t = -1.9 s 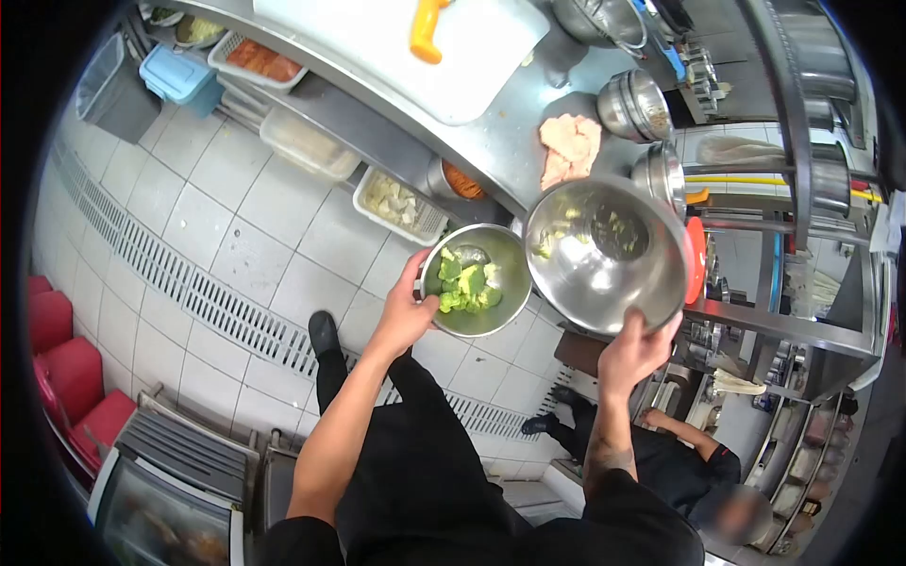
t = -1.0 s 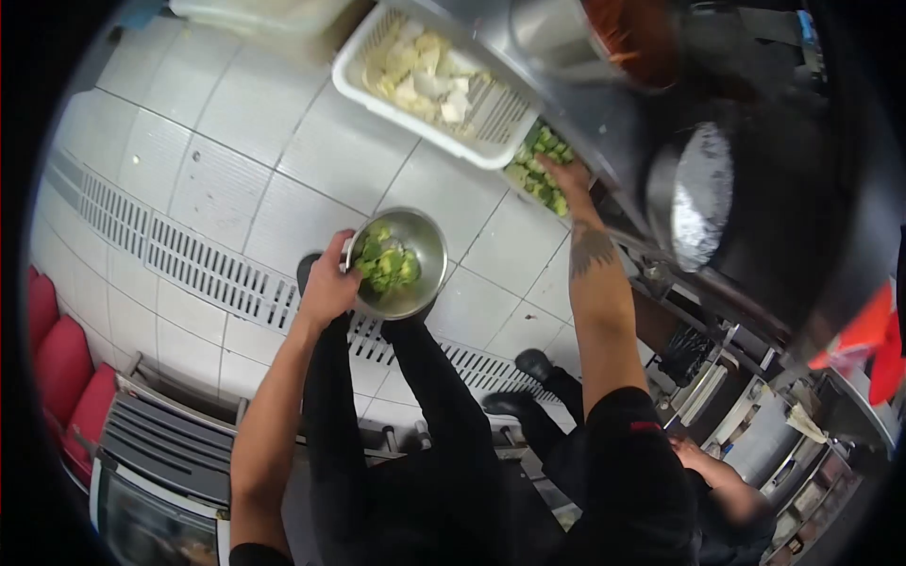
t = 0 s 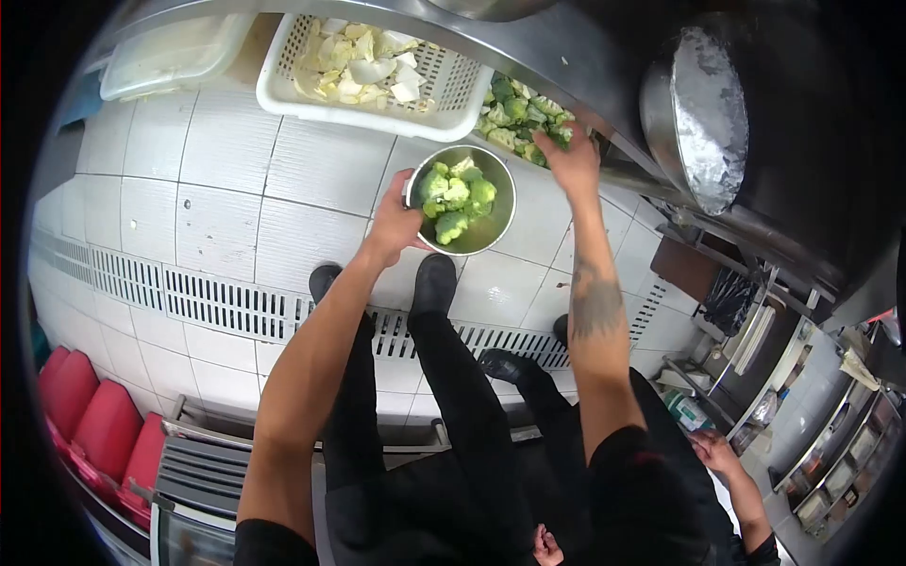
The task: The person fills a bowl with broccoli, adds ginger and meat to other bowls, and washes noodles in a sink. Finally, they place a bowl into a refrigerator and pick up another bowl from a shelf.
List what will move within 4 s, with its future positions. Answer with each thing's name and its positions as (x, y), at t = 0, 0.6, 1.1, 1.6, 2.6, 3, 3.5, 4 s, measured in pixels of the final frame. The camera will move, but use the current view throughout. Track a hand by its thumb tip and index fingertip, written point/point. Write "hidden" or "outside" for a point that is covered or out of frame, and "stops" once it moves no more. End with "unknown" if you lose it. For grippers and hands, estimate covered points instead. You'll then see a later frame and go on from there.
small steel bowl: (462, 200) (470, 201) (474, 197) (449, 199) (450, 215) (498, 321) hidden hidden
handful of broccoli florets: (558, 130) (536, 124) (499, 184) (462, 185) (461, 199) hidden hidden hidden
handful of broccoli florets: hidden hidden hidden (510, 102) (529, 125) (529, 331) hidden hidden
left hand: (426, 212)/(422, 171) (440, 215)/(433, 176) (446, 210)/(437, 169) (416, 211)/(414, 167) (415, 226)/(414, 181) (440, 350)/(435, 271) unknown
right hand: (529, 135)/(566, 113) (518, 134)/(538, 107) (491, 180)/(506, 166) (484, 99)/(513, 87) (510, 136)/(531, 129) (489, 389)/(540, 321) unknown

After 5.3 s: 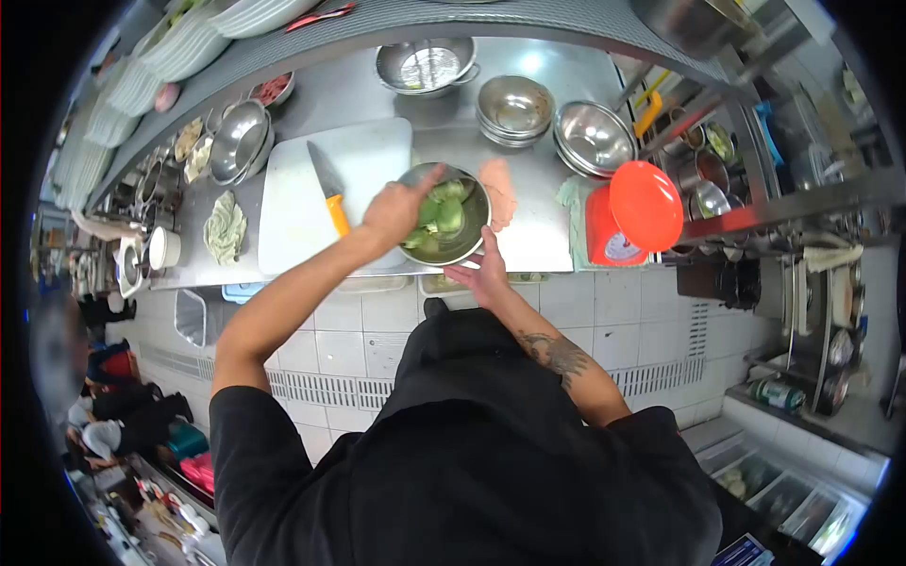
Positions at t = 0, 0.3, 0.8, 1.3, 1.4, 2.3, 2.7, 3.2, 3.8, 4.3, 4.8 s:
small steel bowl: (440, 209) (435, 192) (369, 267) (513, 392) (514, 391) (513, 304) (513, 306) (513, 312) (520, 304) (528, 314) (513, 313)
handful of broccoli florets: hidden hidden hidden hidden hidden (517, 238) (517, 243) (510, 315) (517, 308) hidden hidden
handful of broccoli florets: hidden hidden hidden hidden hidden hidden hidden (515, 258) (521, 247) (517, 314) (506, 314)
left hand: (404, 197)/(437, 160) (408, 201)/(448, 164) (390, 319)/(337, 309) (520, 408)/(498, 413) (522, 406)/(502, 409) (511, 317)/(498, 311) (512, 321)/(498, 316) (512, 328)/(495, 320) (518, 316)/(503, 310) (527, 326)/(513, 319) (510, 330)/(493, 315)
right hand: (478, 226)/(472, 229) (465, 232)/(468, 217) (492, 252)/(486, 245) (534, 320)/(530, 304) (527, 301)/(524, 284) (516, 245)/(508, 227) (518, 247)/(519, 231) (510, 269)/(508, 246) (521, 257)/(516, 240) (521, 321)/(511, 306) (523, 272)/(519, 259)

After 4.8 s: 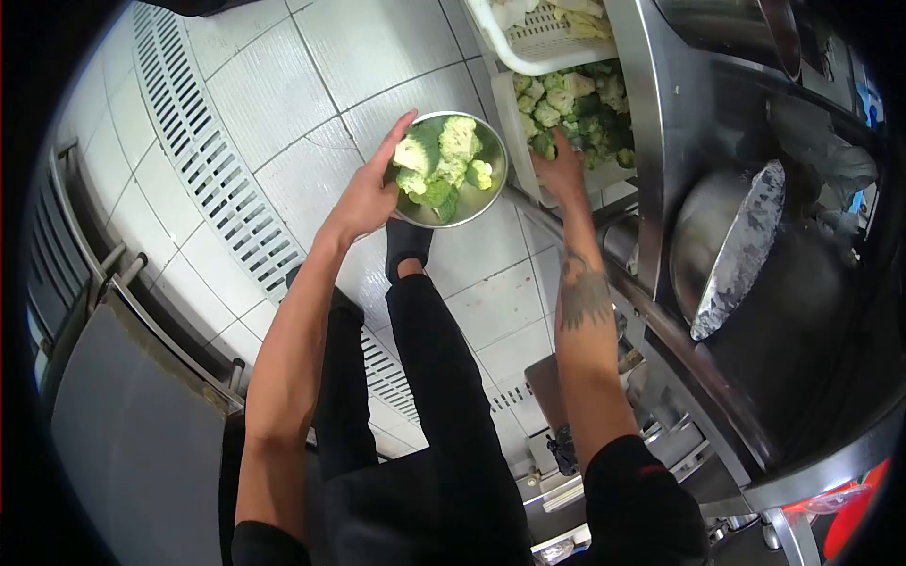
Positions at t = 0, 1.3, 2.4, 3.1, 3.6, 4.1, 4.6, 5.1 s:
small bunch of broccoli florets: (549, 143) hidden hidden hidden hidden hidden hidden (578, 269)

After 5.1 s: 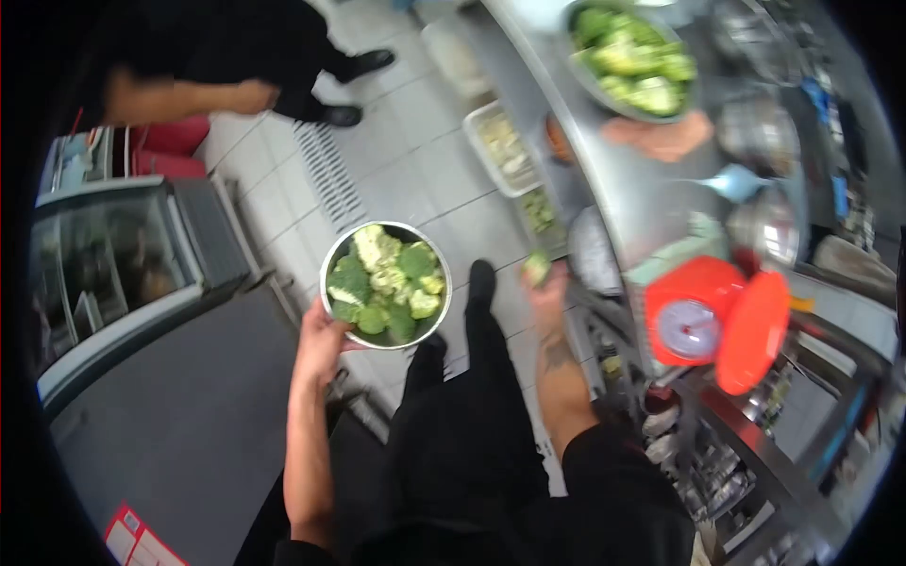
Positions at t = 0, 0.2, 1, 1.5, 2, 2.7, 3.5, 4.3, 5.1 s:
small steel bowl: (385, 284) (395, 296) (421, 310) (716, 389) (777, 377) (776, 364) (780, 372) (790, 327) (422, 279)
broccoli floret: hidden hidden (438, 306) (769, 410) (804, 441) (772, 499) (785, 489) (682, 480) hidden
left hand: (355, 316)/(349, 275) (370, 320)/(364, 292) (386, 327)/(387, 287) (650, 400)/(706, 303) (759, 372)/(776, 327) (771, 357)/(766, 305) (772, 358)/(761, 331) (751, 348)/(769, 282) (385, 302)/(391, 270)
right hand: (552, 258)/(538, 256) (536, 255)/(534, 255) (451, 325)/(439, 293) (725, 439)/(771, 401) (794, 442)/(827, 427) (764, 499)/(791, 485) (775, 492)/(801, 474) (669, 492)/(688, 461) (523, 275)/(523, 268)

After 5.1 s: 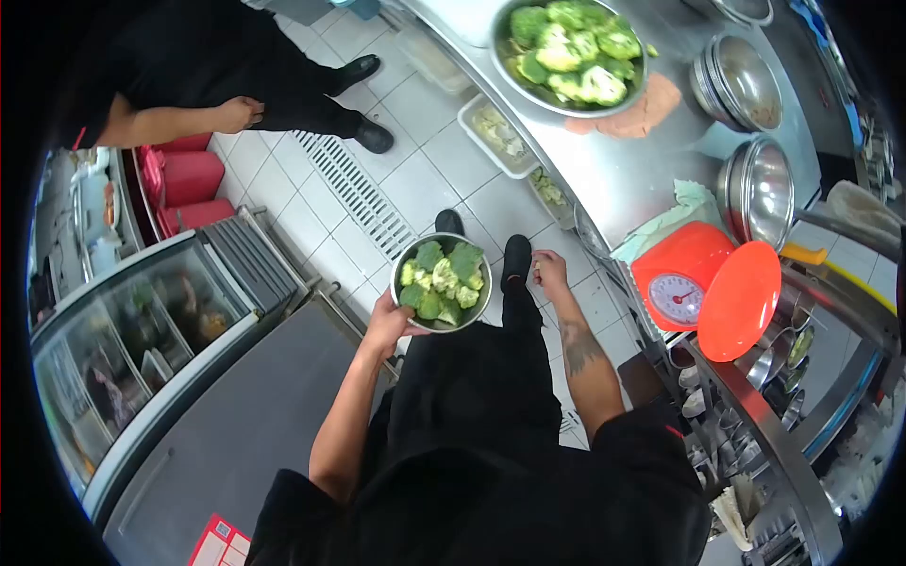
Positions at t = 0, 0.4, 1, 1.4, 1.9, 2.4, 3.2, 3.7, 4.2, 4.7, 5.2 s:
small steel bowl: (440, 283) (420, 236) (372, 216) (355, 7) outside outside outside outside outside hidden outside
wide steel mixing bowl: (569, 54) (569, 54) (569, 54) (569, 54) (576, 49) outside hidden hidden hidden hidden hidden
left hand: (413, 308)/(414, 280) (380, 261)/(389, 224) (326, 242)/(340, 207) (293, 49)/(311, 18) outside outside outside unknown
right hand: (536, 256)/(536, 249) (478, 236)/(476, 238) (521, 242)/(516, 241) (635, 158)/(632, 159) (608, 116)/(602, 112) outside unknown

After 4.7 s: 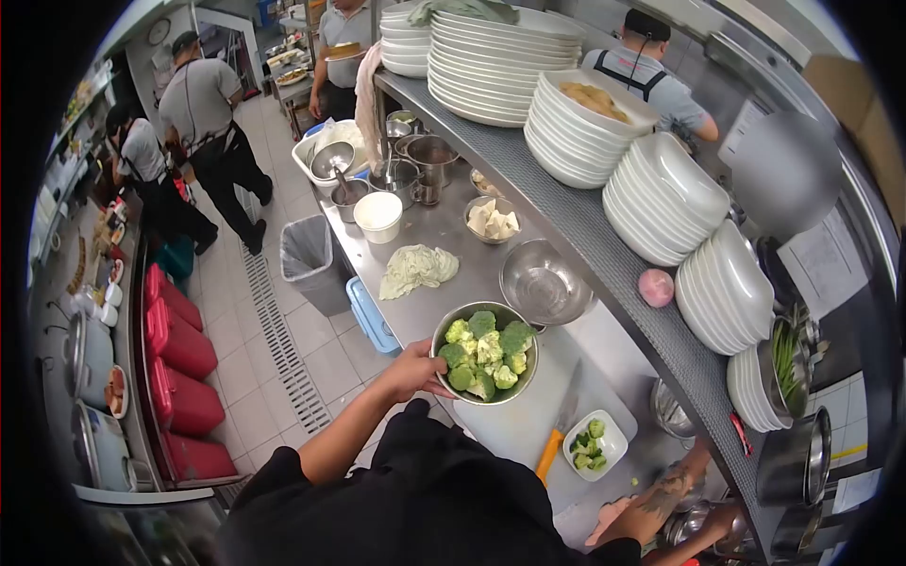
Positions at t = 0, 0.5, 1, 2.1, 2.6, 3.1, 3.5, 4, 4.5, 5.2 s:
small steel bowl: (484, 352) (427, 314) (416, 286) (387, 292) (460, 325) (590, 376) (549, 376) (587, 368) (716, 414) hidden
wide steel mixing bowl: hidden hidden hidden hidden (671, 398) (689, 489) (668, 430) (732, 428) (742, 454) (750, 479)
left hand: (447, 365)/(458, 344) (394, 327)/(405, 308) (380, 296)/(393, 281) (358, 308)/(369, 290) (425, 334)/(436, 317) (552, 378)/(563, 364) (515, 389)/(521, 367) (562, 372)/(569, 359) (708, 412)/(707, 408) (766, 420)/(769, 418)
right hand: (730, 478)/(733, 474) (677, 445)/(681, 440) (670, 373)/(677, 369) (653, 319)/(649, 312) (688, 425)/(684, 422) (688, 510)/(689, 505) (673, 462)/(677, 456) (740, 454)/(737, 451) (763, 454)/(763, 450) (680, 554)/(680, 552)

